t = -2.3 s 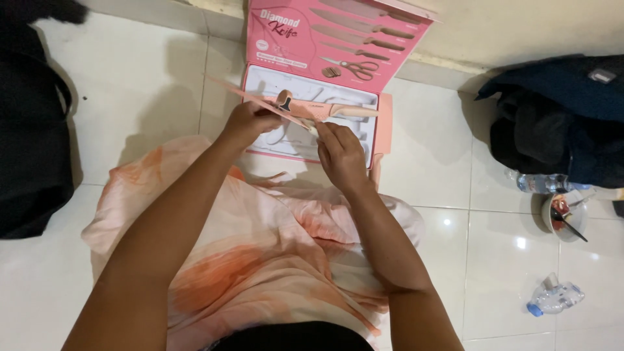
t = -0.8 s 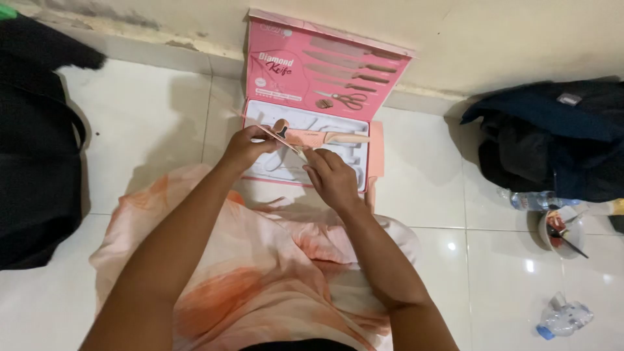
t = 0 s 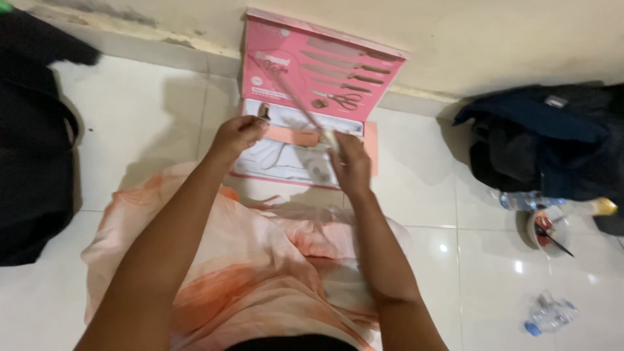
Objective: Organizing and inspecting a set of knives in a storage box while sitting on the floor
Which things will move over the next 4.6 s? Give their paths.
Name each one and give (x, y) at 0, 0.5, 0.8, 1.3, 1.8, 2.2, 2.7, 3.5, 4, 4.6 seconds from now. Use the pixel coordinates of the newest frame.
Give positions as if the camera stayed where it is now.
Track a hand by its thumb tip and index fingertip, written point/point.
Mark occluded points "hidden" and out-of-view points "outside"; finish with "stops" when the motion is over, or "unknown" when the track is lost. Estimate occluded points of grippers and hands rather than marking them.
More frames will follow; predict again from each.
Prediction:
long pink knife with cream handle: (300, 105) (264, 131) (278, 125) (300, 105) (275, 134) (318, 129) (270, 130) (299, 108) (284, 127) (293, 114)
small pink and black knife sharpener: (261, 116) (270, 127) (248, 113) (250, 112) (273, 126) (193, 82) (274, 125) (264, 118) (251, 108) (277, 129)
left hand: (263, 126)/(261, 122) (275, 141)/(270, 132) (252, 120)/(247, 115) (252, 118)/(249, 126) (275, 140)/(272, 134) (202, 89)/(201, 100) (279, 139)/(272, 131) (266, 126)/(264, 127) (251, 117)/(249, 110) (279, 136)/(273, 132)
right hand: (331, 148)/(334, 133) (304, 159)/(304, 146) (316, 154)/(316, 140) (335, 148)/(337, 134) (311, 157)/(310, 148) (351, 155)/(349, 142) (311, 157)/(312, 149) (332, 145)/(334, 137) (322, 154)/(322, 144) (325, 150)/(327, 138)

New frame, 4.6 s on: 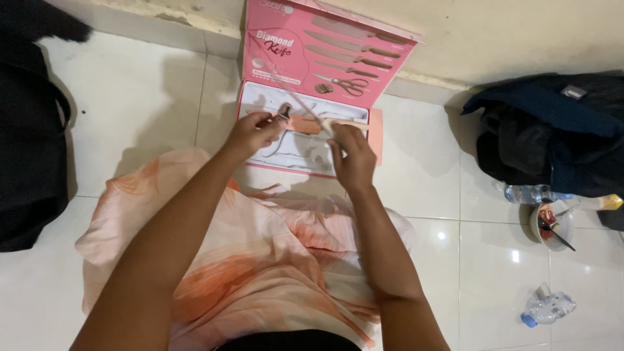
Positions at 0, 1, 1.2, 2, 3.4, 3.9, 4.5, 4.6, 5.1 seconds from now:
long pink knife with cream handle: (298, 100) (304, 98) (291, 117) (313, 95) (275, 113) (324, 106) (273, 111) (275, 112) (318, 98)
small pink and black knife sharpener: (281, 115) (270, 106) (281, 114) (265, 102) (281, 112) (198, 63) (283, 112) (279, 109) (237, 80)
left hand: (282, 122)/(276, 118) (271, 111)/(270, 115) (285, 124)/(278, 121) (262, 102)/(259, 110) (287, 124)/(280, 121) (210, 76)/(206, 77) (286, 123)/(280, 119) (283, 122)/(279, 117) (238, 88)/(236, 94)
right hand: (330, 139)/(333, 126) (336, 137)/(338, 126) (319, 144)/(321, 135) (341, 135)/(343, 123) (316, 143)/(317, 136) (358, 140)/(360, 126) (318, 143)/(317, 135) (317, 144)/(317, 136) (354, 136)/(353, 125)

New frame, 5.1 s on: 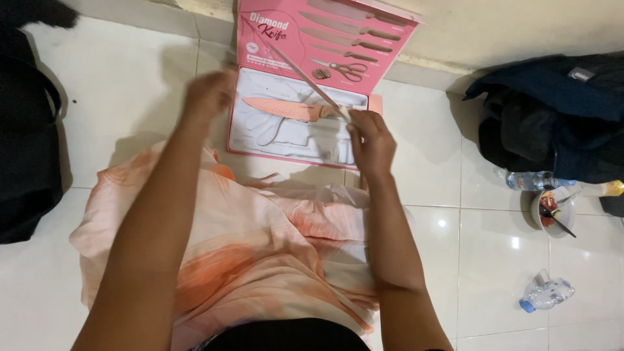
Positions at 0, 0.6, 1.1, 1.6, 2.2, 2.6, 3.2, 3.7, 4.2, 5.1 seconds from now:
long pink knife with cream handle: (313, 86) (282, 104) (318, 75) (268, 101) (316, 77) (269, 96) (325, 86) (272, 101) (318, 88) (286, 102)
small pink and black knife sharpener: (229, 68) (267, 92) (225, 66) (270, 94) (228, 68) (276, 97) (180, 48) (272, 93) (178, 44) (261, 83)
left hand: (230, 76)/(230, 83) (270, 104)/(265, 98) (224, 73)/(224, 78) (275, 110)/(271, 106) (228, 73)/(222, 81) (282, 112)/(273, 104) (192, 55)/(189, 65) (277, 105)/(269, 97) (195, 62)/(191, 62) (261, 93)/(255, 85)
right hand: (351, 124)/(350, 113) (320, 132)/(319, 125) (353, 121)/(353, 111) (316, 133)/(314, 128) (353, 122)/(352, 112) (317, 132)/(316, 126) (358, 124)/(358, 117) (318, 133)/(318, 128) (354, 124)/(354, 118) (326, 130)/(325, 121)

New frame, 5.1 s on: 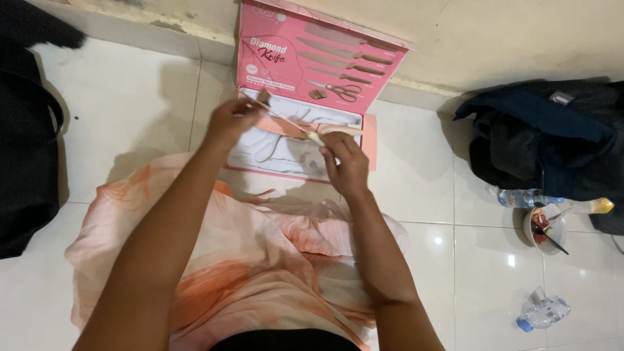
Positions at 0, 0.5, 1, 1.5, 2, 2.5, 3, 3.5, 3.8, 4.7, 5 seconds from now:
long pink knife with cream handle: (285, 119) (303, 98) (274, 116) (307, 116) (286, 118) (276, 127) (300, 108) (278, 130) (289, 125) (285, 121) (283, 118)
small pink and black knife sharpener: (260, 100) (255, 102) (269, 107) (203, 63) (272, 121) (278, 119) (185, 70) (272, 116) (247, 96) (265, 106) (255, 99)
left hand: (260, 111)/(255, 102) (255, 109)/(253, 110) (276, 121)/(267, 114) (214, 79)/(210, 82) (279, 130)/(277, 120) (284, 136)/(278, 130) (196, 73)/(195, 85) (276, 134)/(270, 127) (253, 110)/(250, 105) (272, 119)/(262, 111) (259, 107)/(257, 101)
right hand: (323, 145)/(321, 138) (338, 137)/(337, 131) (317, 147)/(316, 140) (343, 143)/(342, 135) (314, 152)/(321, 137) (305, 154)/(313, 138) (330, 144)/(338, 132) (303, 155)/(310, 139) (312, 150)/(320, 135) stops

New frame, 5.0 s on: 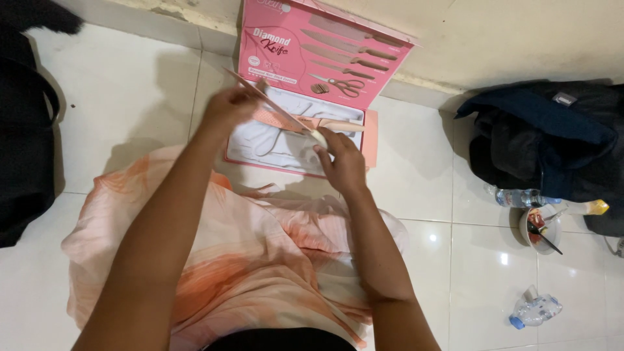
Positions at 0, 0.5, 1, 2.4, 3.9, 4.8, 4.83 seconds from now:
long pink knife with cream handle: (285, 112) (303, 92) (283, 118) (299, 115) (307, 116) (296, 118) (288, 111)
small pink and black knife sharpener: (256, 92) (260, 95) (270, 103) (258, 93) (240, 77) (267, 93) (264, 90)
left hand: (260, 100)/(258, 94) (261, 104)/(258, 101) (274, 118)/(263, 106) (261, 103)/(257, 97) (246, 85)/(241, 82) (272, 106)/(264, 97) (272, 104)/(264, 97)
right hand: (316, 147)/(321, 129) (332, 138)/(337, 121) (315, 146)/(317, 130) (329, 142)/(330, 126) (346, 146)/(346, 130) (323, 146)/(327, 131) (324, 146)/(328, 130)

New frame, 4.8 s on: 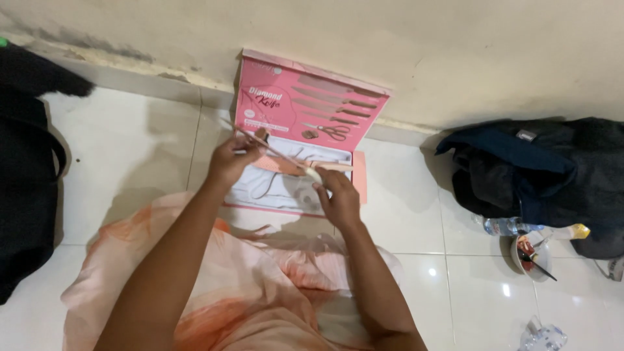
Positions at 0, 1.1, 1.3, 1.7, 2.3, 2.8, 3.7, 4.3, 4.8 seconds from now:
long pink knife with cream handle: (281, 155) (287, 161) (289, 156) (298, 143) (285, 156) (299, 139) (312, 143) (284, 163) (308, 135)
small pink and black knife sharpener: (258, 137) (261, 141) (232, 123) (267, 151) (253, 135) (258, 142) (206, 116) (266, 150) (231, 130)
left hand: (266, 149)/(258, 143) (265, 151)/(259, 147) (234, 130)/(228, 126) (265, 158)/(261, 153) (258, 146)/(251, 140) (256, 149)/(254, 149) (215, 123)/(213, 130) (270, 159)/(265, 154) (234, 136)/(232, 138)
right hand: (315, 184)/(318, 170) (312, 185)/(315, 172) (324, 182)/(324, 169) (326, 179)/(330, 167) (320, 184)/(321, 172) (330, 176)/(334, 166) (343, 178)/(346, 168) (313, 183)/(316, 173) (341, 175)/(345, 165)

